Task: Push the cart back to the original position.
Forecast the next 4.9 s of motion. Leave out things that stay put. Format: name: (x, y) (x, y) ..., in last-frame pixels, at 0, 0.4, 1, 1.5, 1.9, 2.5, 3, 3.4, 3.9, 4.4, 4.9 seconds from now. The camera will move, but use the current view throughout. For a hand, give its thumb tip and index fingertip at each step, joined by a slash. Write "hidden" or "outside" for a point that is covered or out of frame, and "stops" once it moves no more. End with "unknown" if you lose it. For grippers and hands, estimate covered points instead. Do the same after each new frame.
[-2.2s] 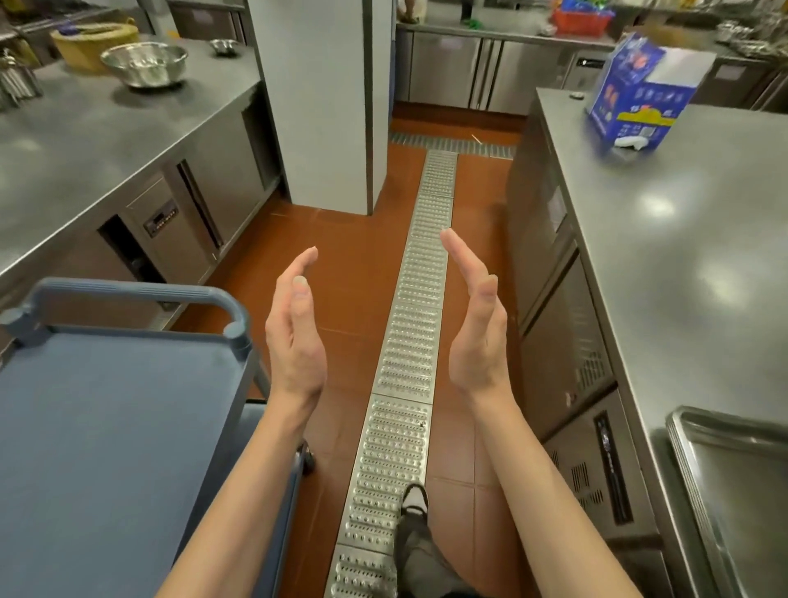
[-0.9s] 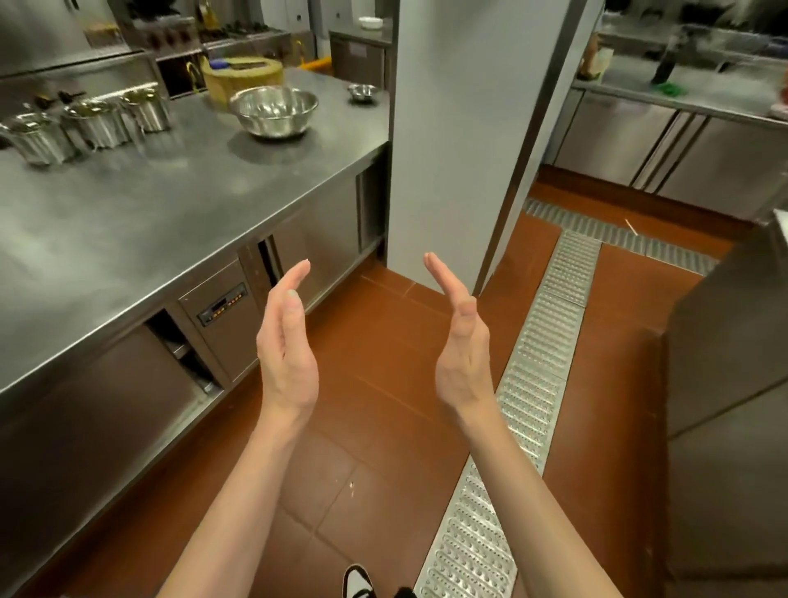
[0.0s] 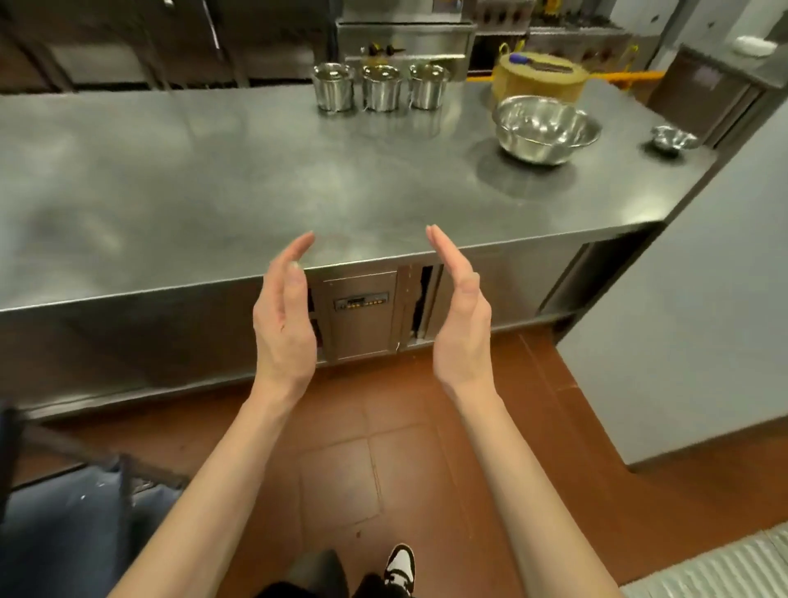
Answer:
left hand: (291, 268)/(309, 239) (99, 297)/(111, 264) outside outside outside outside outside outside outside outside outside
right hand: (468, 266)/(435, 236) (293, 217)/(253, 204) outside outside outside outside outside outside outside outside outside

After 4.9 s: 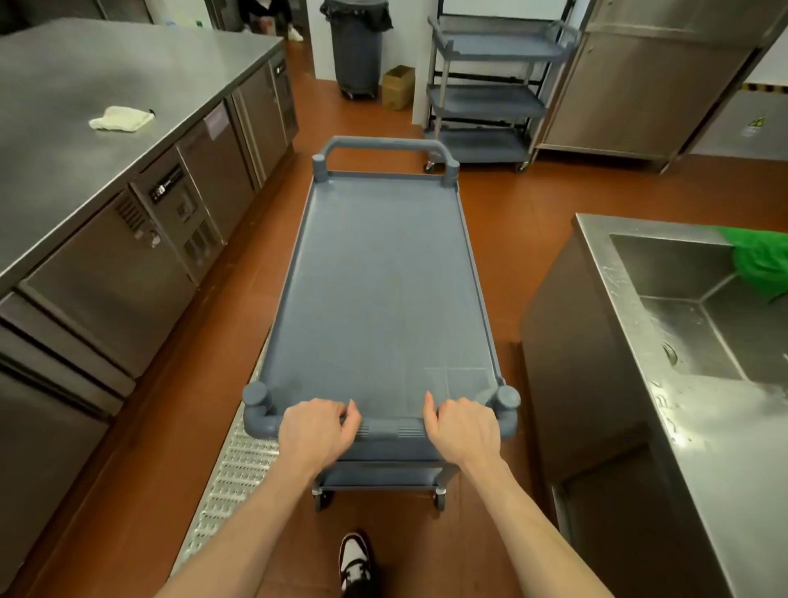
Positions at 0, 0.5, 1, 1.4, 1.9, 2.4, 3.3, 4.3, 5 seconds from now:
left hand: (350, 403)/(326, 434) (357, 304)/(338, 328) (370, 234)/(356, 254) (381, 191)/(368, 210) (379, 153)/(368, 171) (377, 125)/(366, 139) (385, 90)/(377, 100) (376, 59)/(369, 70) (370, 44)/(366, 52)
right hand: (426, 399)/(451, 440) (419, 303)/(438, 335) (422, 234)/(439, 258) (424, 191)/(439, 209) (416, 150)/(429, 165) (411, 122)/(423, 132) (414, 87)/(424, 100) (399, 58)/(408, 67) (391, 38)/(399, 48)

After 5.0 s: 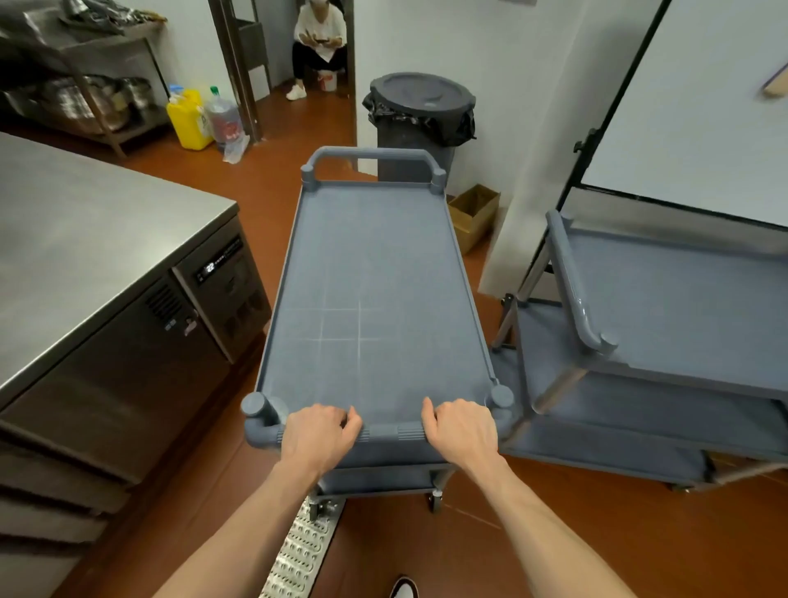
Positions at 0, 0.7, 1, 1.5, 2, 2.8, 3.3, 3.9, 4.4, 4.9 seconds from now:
left hand: (352, 409)/(332, 438) (357, 299)/(344, 323) (348, 264)/(335, 285) (329, 222)/(318, 240) (326, 191)/(318, 209) (315, 163)/(313, 176) (293, 148)/(294, 162) (262, 133)/(264, 143) (231, 126)/(235, 137) (211, 122)/(215, 135)
right hand: (425, 399)/(447, 432) (414, 289)/(433, 313) (398, 254)/(416, 275) (375, 211)/(391, 228) (364, 179)/(381, 196) (347, 152)/(363, 162) (320, 134)/(336, 141) (285, 119)/(302, 124) (256, 112)/(273, 117) (236, 112)/(251, 113)

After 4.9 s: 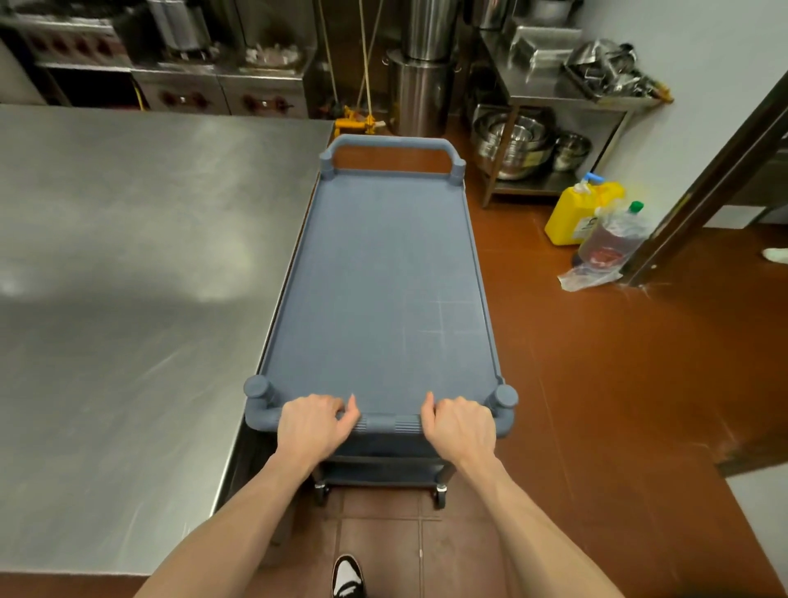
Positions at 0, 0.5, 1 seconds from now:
left hand: (349, 401)/(322, 430) (343, 372)/(318, 402) (341, 359)/(324, 386)
right hand: (434, 405)/(453, 437) (423, 371)/(442, 400) (414, 358)/(430, 385)

